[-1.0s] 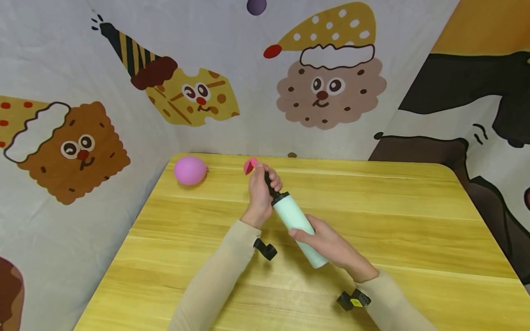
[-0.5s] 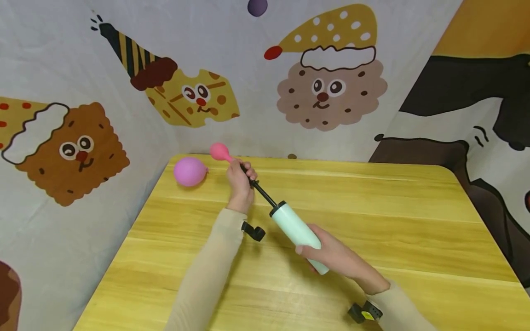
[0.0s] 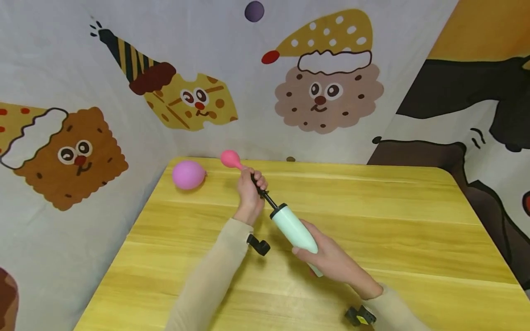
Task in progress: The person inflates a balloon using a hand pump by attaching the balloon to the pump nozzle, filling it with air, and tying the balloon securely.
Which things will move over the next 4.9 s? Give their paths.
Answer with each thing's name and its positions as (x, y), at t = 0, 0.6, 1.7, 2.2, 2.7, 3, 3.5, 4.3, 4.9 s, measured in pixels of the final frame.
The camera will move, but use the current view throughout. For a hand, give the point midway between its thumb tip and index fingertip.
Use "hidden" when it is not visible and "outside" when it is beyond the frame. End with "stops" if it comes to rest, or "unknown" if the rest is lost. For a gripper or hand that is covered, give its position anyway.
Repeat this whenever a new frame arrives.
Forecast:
pink balloon: (229, 159) (220, 152) (233, 164) (208, 154) (230, 162) (227, 168) (209, 158) (229, 162) (207, 157)
mint green hand pump: (289, 228) (279, 219) (280, 221) (290, 234) (281, 224) (276, 223) (288, 233) (277, 220) (285, 236)
left hand: (251, 169) (243, 165) (255, 176) (230, 164) (253, 179) (250, 181) (233, 168) (250, 176) (229, 168)
right hand: (295, 234) (287, 229) (286, 229) (301, 248) (286, 233) (281, 232) (300, 246) (283, 230) (295, 250)

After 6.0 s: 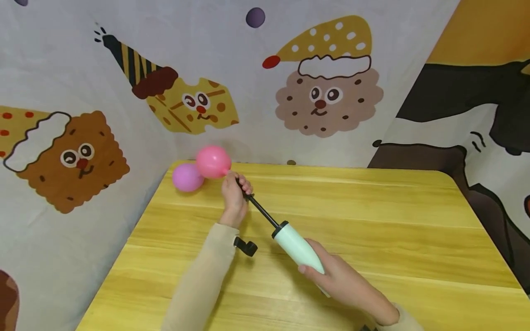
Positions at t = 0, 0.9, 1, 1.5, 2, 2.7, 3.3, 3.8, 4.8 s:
pink balloon: (214, 162) (217, 159) (213, 160) (225, 166) (223, 150) (219, 147) (230, 154) (210, 147) (216, 151)
mint green hand pump: (289, 240) (288, 235) (292, 239) (290, 237) (282, 219) (292, 232) (284, 219) (292, 237) (287, 228)
left hand: (235, 173) (243, 174) (237, 173) (250, 182) (250, 171) (249, 167) (256, 172) (237, 164) (244, 168)
right hand: (301, 253) (299, 248) (302, 252) (297, 250) (291, 237) (300, 252) (292, 236) (302, 258) (298, 249)

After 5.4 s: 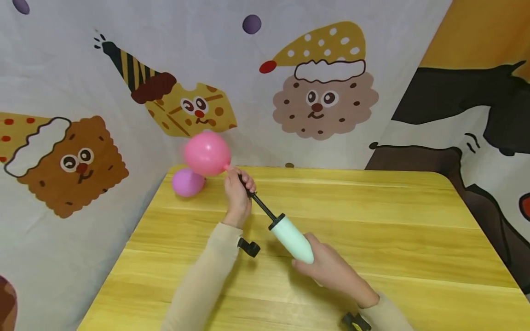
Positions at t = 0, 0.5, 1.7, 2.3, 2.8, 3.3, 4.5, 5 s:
pink balloon: (207, 154) (220, 157) (213, 164) (226, 155) (214, 152) (223, 161) (204, 157) (225, 158)
mint green hand pump: (287, 234) (277, 222) (278, 228) (283, 226) (296, 237) (287, 230) (285, 237) (281, 225)
left hand: (238, 171) (249, 178) (244, 181) (252, 175) (243, 168) (255, 182) (235, 173) (254, 181)
right hand: (296, 253) (285, 239) (285, 245) (290, 244) (306, 258) (293, 247) (294, 251) (285, 236)

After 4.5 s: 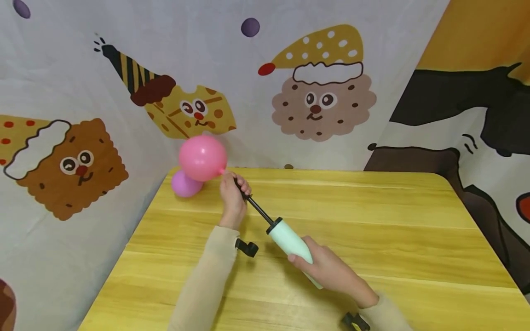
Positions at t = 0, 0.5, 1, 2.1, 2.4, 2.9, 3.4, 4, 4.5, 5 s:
pink balloon: (203, 158) (224, 160) (210, 156) (224, 161) (226, 161) (228, 161) (225, 156) (223, 155) (235, 156) (248, 161)
mint green hand pump: (284, 238) (280, 227) (280, 231) (280, 227) (281, 226) (279, 226) (281, 232) (309, 229) (358, 221) (392, 223)
left hand: (234, 175) (253, 182) (240, 175) (254, 183) (256, 183) (254, 179) (242, 176) (243, 181) (249, 190) (255, 196)
right hand: (294, 252) (284, 237) (290, 246) (286, 239) (285, 236) (283, 237) (287, 244) (315, 240) (366, 231) (400, 234)

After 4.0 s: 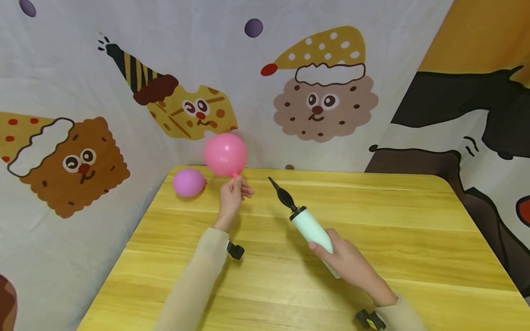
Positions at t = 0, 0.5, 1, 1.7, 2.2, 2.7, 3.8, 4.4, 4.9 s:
pink balloon: (225, 154) (237, 156) (249, 161) (269, 168) (286, 178) (299, 185) (306, 183) (321, 174) (333, 170)
mint green hand pump: (310, 229) (359, 222) (393, 224) (396, 225) (399, 229) stops
left hand: (245, 181) (251, 190) (257, 196) (264, 203) (276, 213) (289, 221) (299, 226) (292, 231) (289, 237)
right hand: (316, 240) (367, 232) (401, 236) (400, 225) (327, 214) (298, 211) (296, 207) (310, 195) (317, 191)

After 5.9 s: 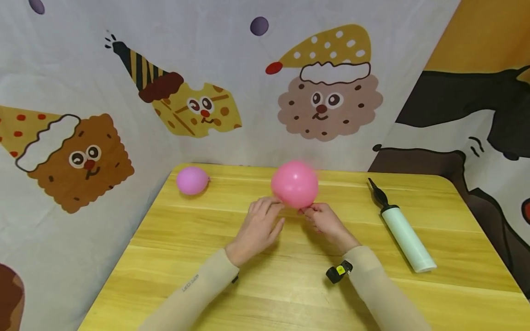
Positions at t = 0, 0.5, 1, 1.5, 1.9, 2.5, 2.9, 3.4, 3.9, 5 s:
pink balloon: (295, 185) (282, 195) (262, 206) (253, 212) (261, 214) (255, 213) (263, 208) (257, 215) (250, 219) (244, 203)
left hand: (286, 216) (292, 211) (289, 218) (281, 214) (287, 227) (288, 218) (296, 227) (288, 237) (294, 230) (279, 190)
right hand: (303, 212) (299, 217) (285, 226) (288, 228) (300, 235) (303, 230) (304, 232) (301, 238) (302, 230) (314, 213)

